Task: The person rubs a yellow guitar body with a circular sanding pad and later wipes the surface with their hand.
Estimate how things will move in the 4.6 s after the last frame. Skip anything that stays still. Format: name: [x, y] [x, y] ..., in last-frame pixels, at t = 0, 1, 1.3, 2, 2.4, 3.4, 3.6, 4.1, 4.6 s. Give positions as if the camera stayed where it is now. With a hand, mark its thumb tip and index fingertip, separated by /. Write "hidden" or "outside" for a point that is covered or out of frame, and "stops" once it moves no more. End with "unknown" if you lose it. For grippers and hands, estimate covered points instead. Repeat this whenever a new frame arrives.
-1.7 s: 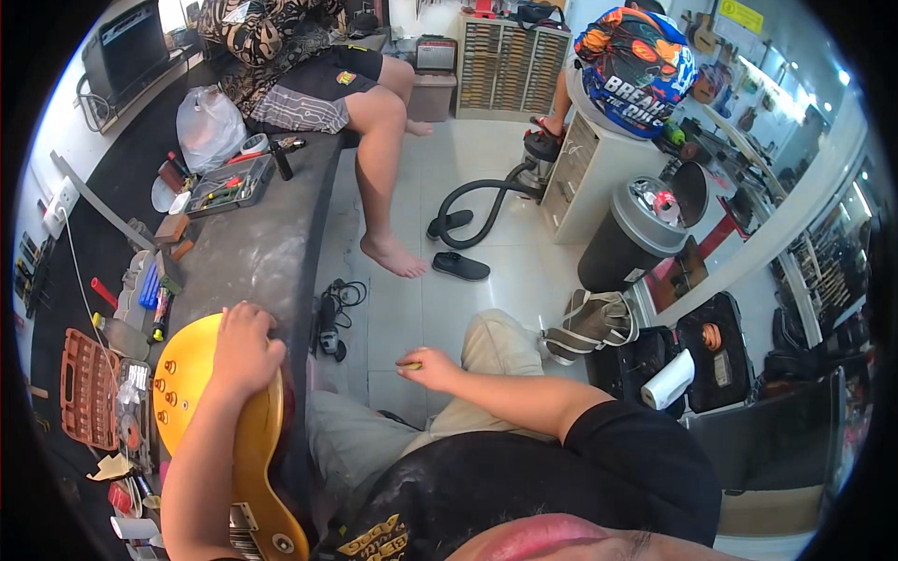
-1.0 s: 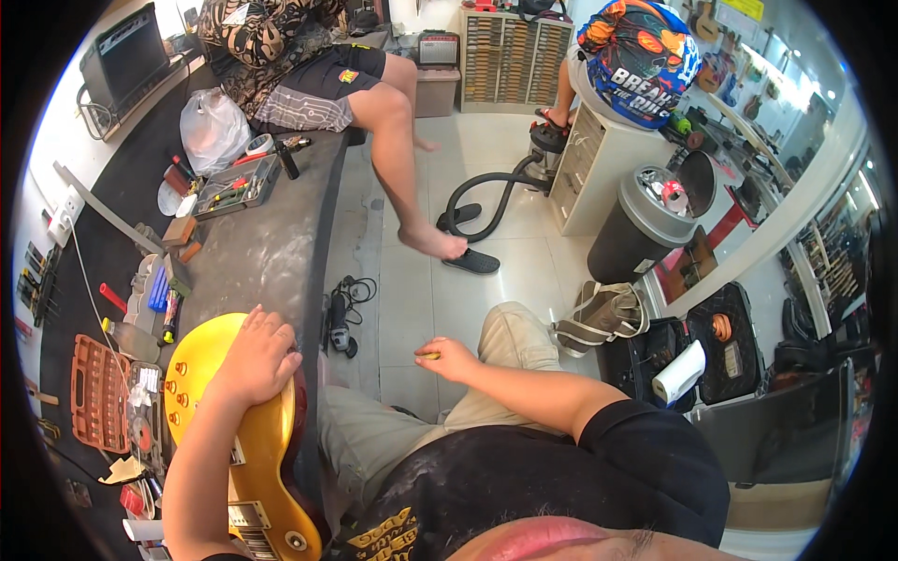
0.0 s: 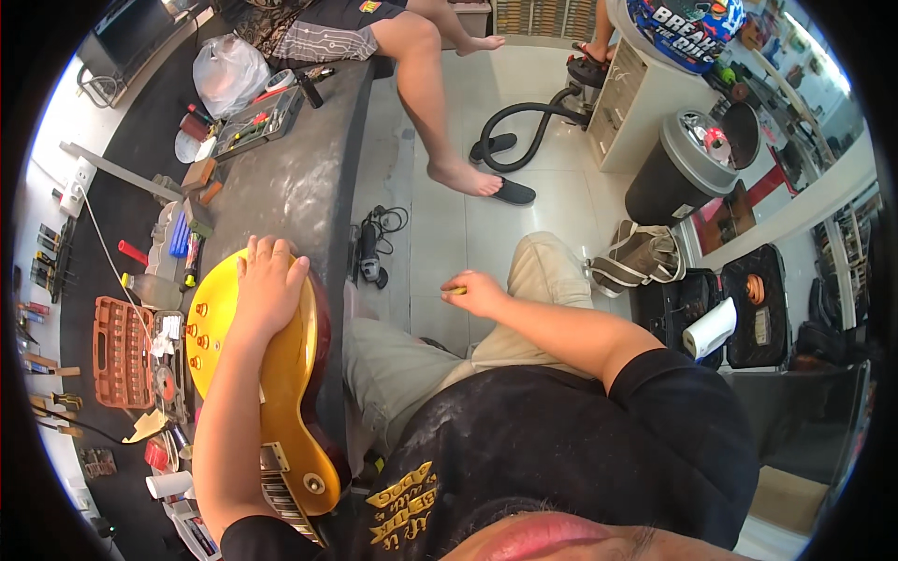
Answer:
round yellow sanding pad: [456, 290] [466, 284] [469, 283] [467, 284] [469, 285] [347, 313] [348, 319] [350, 327] [324, 273]
yellow electric guitar: [261, 370] [273, 356] [271, 357] [262, 361] [261, 361] [311, 351] stops
left hand: [299, 260]/[287, 249] [306, 247]/[313, 251] [312, 254]/[317, 258] [331, 294]/[334, 292] [339, 356]/[349, 329] [295, 224]/[287, 220] [296, 222]/[289, 221] [291, 227]/[283, 227] [291, 227]/[283, 226]
right hand: [446, 296]/[447, 288] [455, 292]/[455, 284] [457, 289]/[457, 282] [457, 290]/[457, 283] [462, 292]/[463, 285] [354, 333]/[325, 308] [355, 332]/[323, 307] [364, 347]/[328, 329] [340, 306]/[310, 283]

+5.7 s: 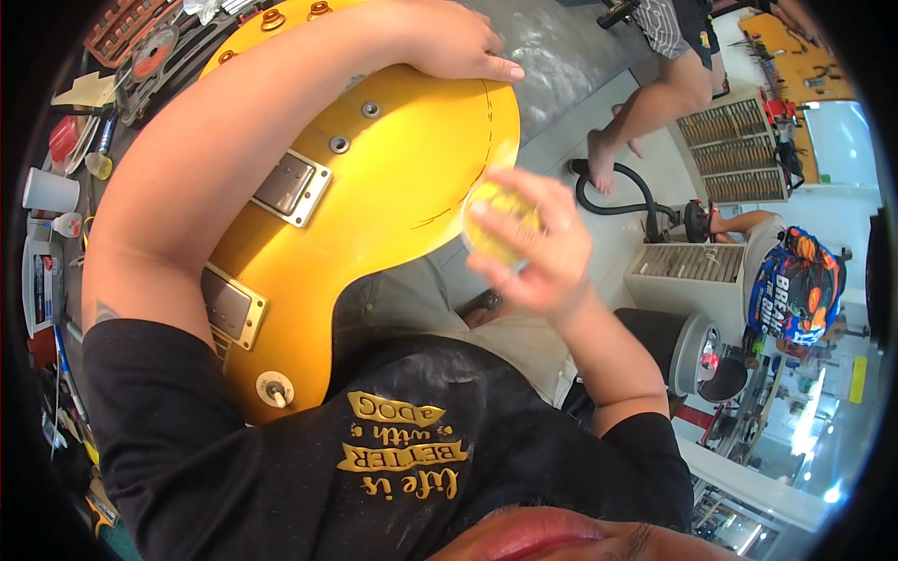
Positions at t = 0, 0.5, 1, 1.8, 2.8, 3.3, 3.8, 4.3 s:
round yellow sanding pad: [501, 220] [493, 239] [503, 236] [514, 206] [576, 186] [557, 230] [553, 233] [556, 223]
left hand: [516, 79]/[484, 58] [516, 78]/[484, 55] [517, 78]/[484, 57] [516, 78]/[484, 55] [505, 110]/[485, 62] [500, 84]/[457, 43] [495, 70]/[444, 37] [497, 173]/[498, 78]
right hand: [473, 258]/[477, 205] [476, 257]/[483, 200] [479, 266]/[481, 212] [479, 252]/[484, 197] [549, 208]/[570, 171] [546, 235]/[559, 209] [542, 236]/[554, 209] [546, 229]/[558, 198]

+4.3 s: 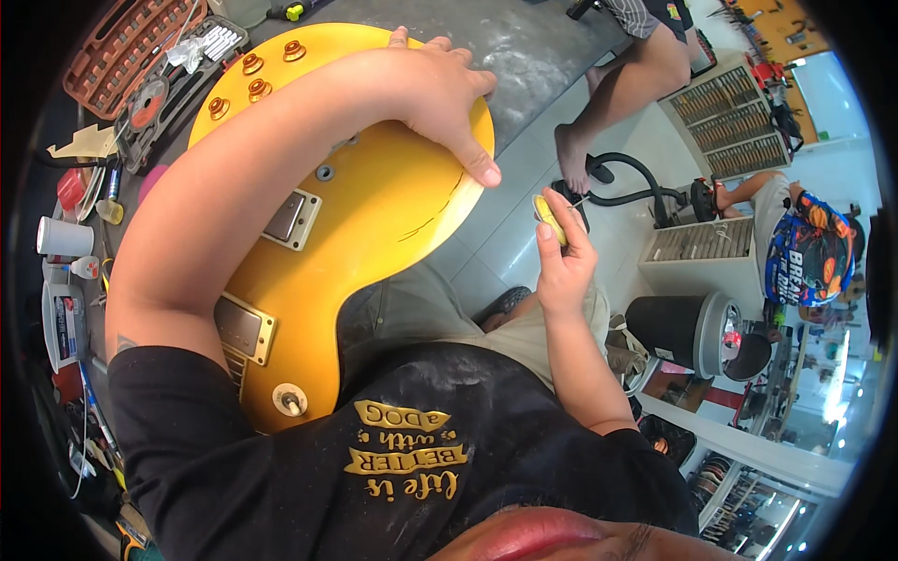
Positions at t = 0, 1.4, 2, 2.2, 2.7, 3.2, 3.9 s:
round yellow sanding pad: [549, 219] [553, 207] [499, 202] [502, 199] [494, 223] [481, 239] [521, 249]
left hand: [480, 178]/[472, 86] [475, 164]/[472, 89] [515, 82]/[487, 63] [513, 85]/[485, 63] [514, 88]/[485, 67] [511, 90]/[484, 68] [453, 229]/[517, 120]
right hand: [540, 226]/[548, 194] [540, 224]/[552, 183] [492, 229]/[485, 179] [489, 233]/[481, 181] [482, 255]/[471, 207] [473, 277]/[461, 225] [510, 255]/[519, 233]

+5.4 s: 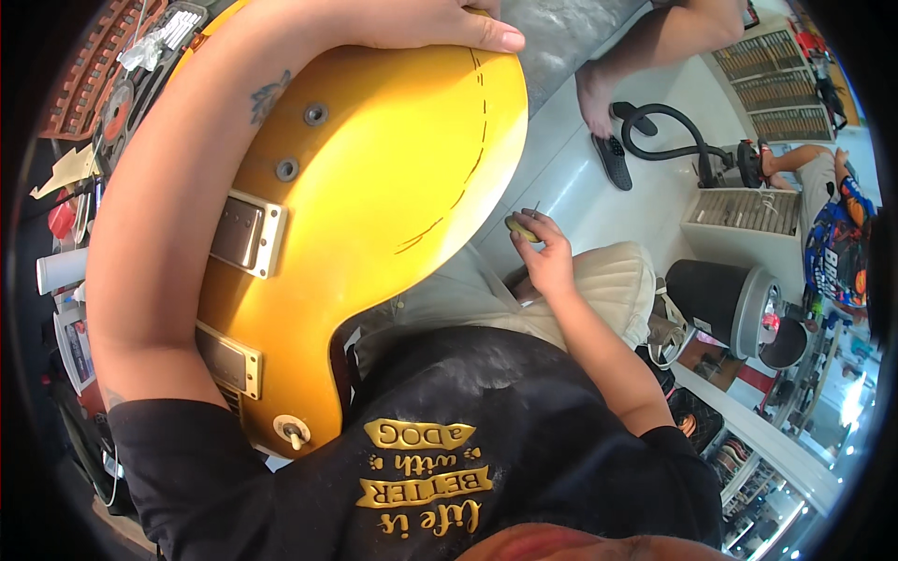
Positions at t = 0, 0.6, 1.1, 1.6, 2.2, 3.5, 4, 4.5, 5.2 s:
round yellow sanding pad: [522, 229] [555, 198] [558, 175] [544, 205] [533, 208] [546, 199] [595, 130] [539, 211] [524, 222]
yellow electric guitar: [312, 213] [325, 196] [338, 185] [348, 180] [344, 180] hidden [346, 186] [337, 203] [337, 193]
right hand: [515, 235]/[517, 215] [567, 191]/[553, 185] [557, 187]/[546, 156] [520, 213]/[510, 197] [529, 206]/[498, 177] [520, 199]/[535, 196] [569, 147]/[583, 135] [540, 215]/[522, 201] [551, 213]/[520, 188]

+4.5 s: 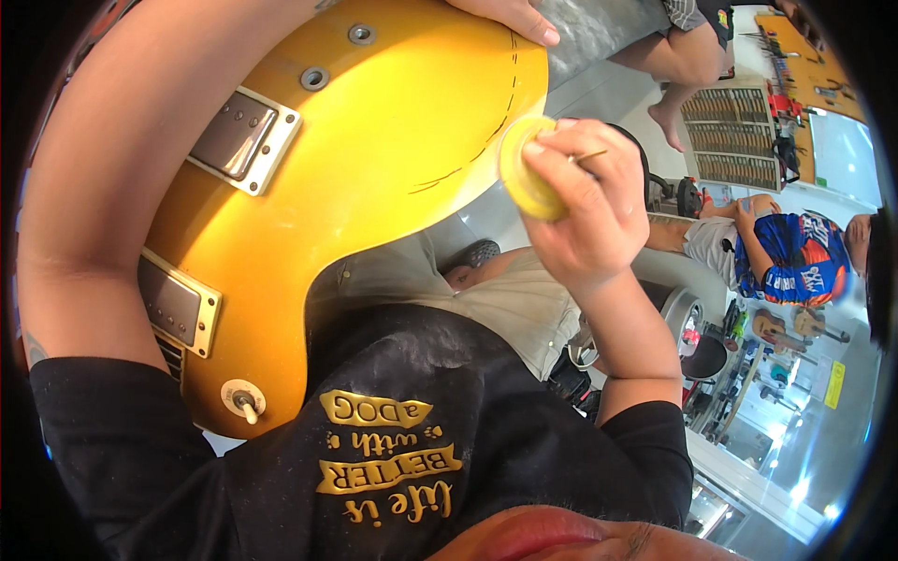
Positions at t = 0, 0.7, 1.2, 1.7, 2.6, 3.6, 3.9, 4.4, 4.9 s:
round yellow sanding pad: [536, 167] [521, 174] [525, 172] [526, 165] [533, 178] [547, 126] [545, 122] [546, 141] [530, 151]
yellow electric guitar: [323, 133] [324, 124] [322, 127] [322, 125] [323, 144] [318, 120] [321, 111] stops
left hand: [548, 49]/[500, 15] [547, 39]/[501, 7] [550, 41]/[501, 10] [547, 41]/[498, 10] [551, 54]/[500, 22] [548, 34]/[499, 8] [546, 28]/[498, 1] [560, 33]/[510, 8] [554, 27]/[506, 1]
right hand: [529, 176]/[532, 150] [539, 175]/[533, 139] [538, 177]/[532, 144] [535, 180]/[525, 143] [543, 181]/[539, 151] [545, 146]/[543, 112] [541, 144]/[537, 111] [553, 151]/[548, 117] [548, 152]/[543, 116]

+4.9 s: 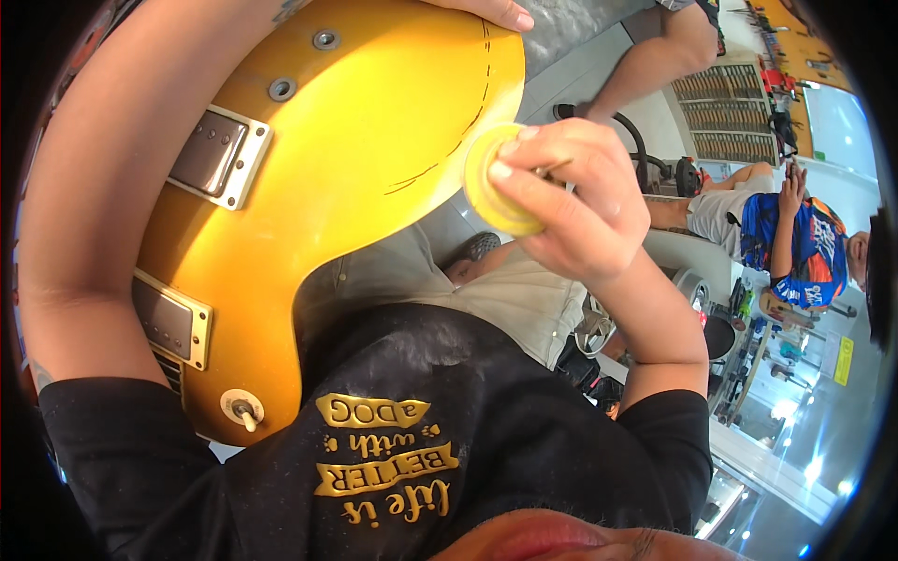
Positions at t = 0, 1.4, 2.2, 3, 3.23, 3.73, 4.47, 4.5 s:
round yellow sanding pad: [505, 178] [532, 277] [555, 262] [573, 213] [565, 215] [564, 225] outside outside
yellow electric guitar: [296, 147] [286, 155] [267, 131] [299, 151] [292, 157] [273, 164] [258, 146] [258, 146]
left hand: [525, 31]/[473, 4] [486, 59]/[476, 14] [347, 193]/[493, 65] [451, 132]/[499, 19] [430, 155]/[503, 45] [357, 276]/[451, 199] [404, 283]/[461, 145] [399, 293]/[459, 158]
right hand: [526, 173]/[514, 143] [504, 274]/[531, 273] [546, 261]/[569, 256] [558, 212]/[579, 195] [548, 223]/[571, 200] [549, 234]/[569, 211] outside outside

